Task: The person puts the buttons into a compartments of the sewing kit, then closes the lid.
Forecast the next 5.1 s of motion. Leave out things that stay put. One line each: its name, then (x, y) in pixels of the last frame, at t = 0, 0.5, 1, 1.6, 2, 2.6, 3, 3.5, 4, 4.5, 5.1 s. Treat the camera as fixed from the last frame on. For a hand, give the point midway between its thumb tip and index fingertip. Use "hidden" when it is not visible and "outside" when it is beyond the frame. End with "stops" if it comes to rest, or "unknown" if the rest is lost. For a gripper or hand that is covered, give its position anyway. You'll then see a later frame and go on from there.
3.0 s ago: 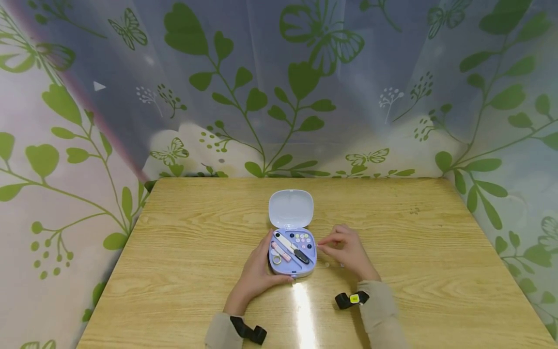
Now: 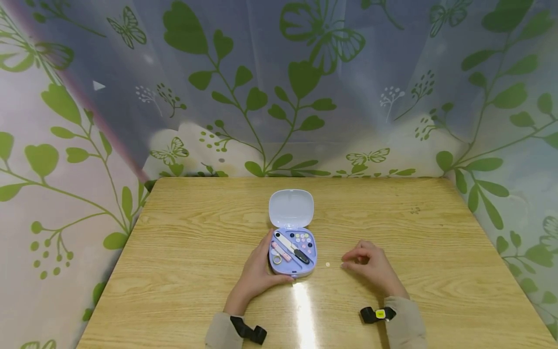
white button: (343, 264) (342, 263) (342, 263) (342, 262) (341, 260) (333, 244) (323, 238) (309, 241) (304, 242) stops
right hand: (340, 257) (340, 260) (340, 259) (340, 259) (339, 255) (332, 243) (322, 235) (309, 239) (304, 240) stops

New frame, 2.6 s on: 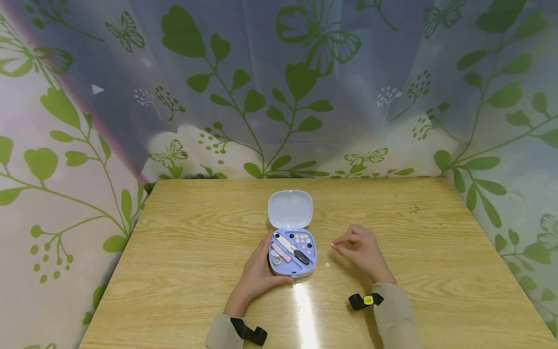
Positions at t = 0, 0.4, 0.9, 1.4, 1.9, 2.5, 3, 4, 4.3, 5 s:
white button: (332, 244) (322, 238) (309, 242) (303, 242) stops
right hand: (332, 243) (321, 236) (308, 239) (303, 240) (302, 241) (301, 239) (301, 239) (319, 240) (324, 251) (323, 259)

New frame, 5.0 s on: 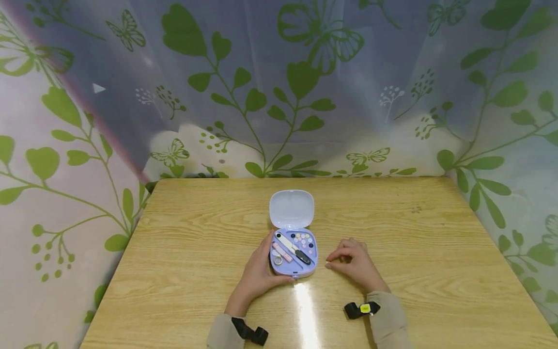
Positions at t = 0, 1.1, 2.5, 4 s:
pale yellow button: (328, 263) (328, 260) (306, 244) (306, 244)
right hand: (325, 259) (324, 257) (305, 242) (310, 229)

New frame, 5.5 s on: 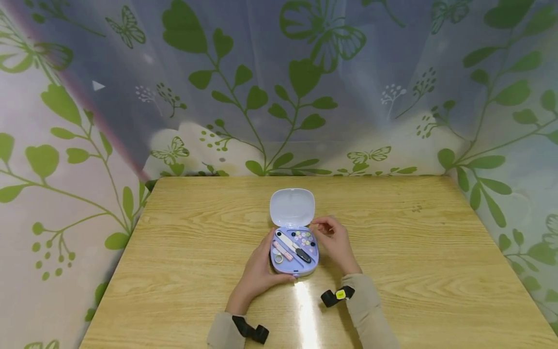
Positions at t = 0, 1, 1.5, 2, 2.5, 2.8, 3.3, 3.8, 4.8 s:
sewing kit lid: (292, 207) (293, 207) (293, 210) (293, 224) (294, 243) stops
right hand: (310, 224) (312, 213) (312, 202) (310, 217) (313, 237) stops

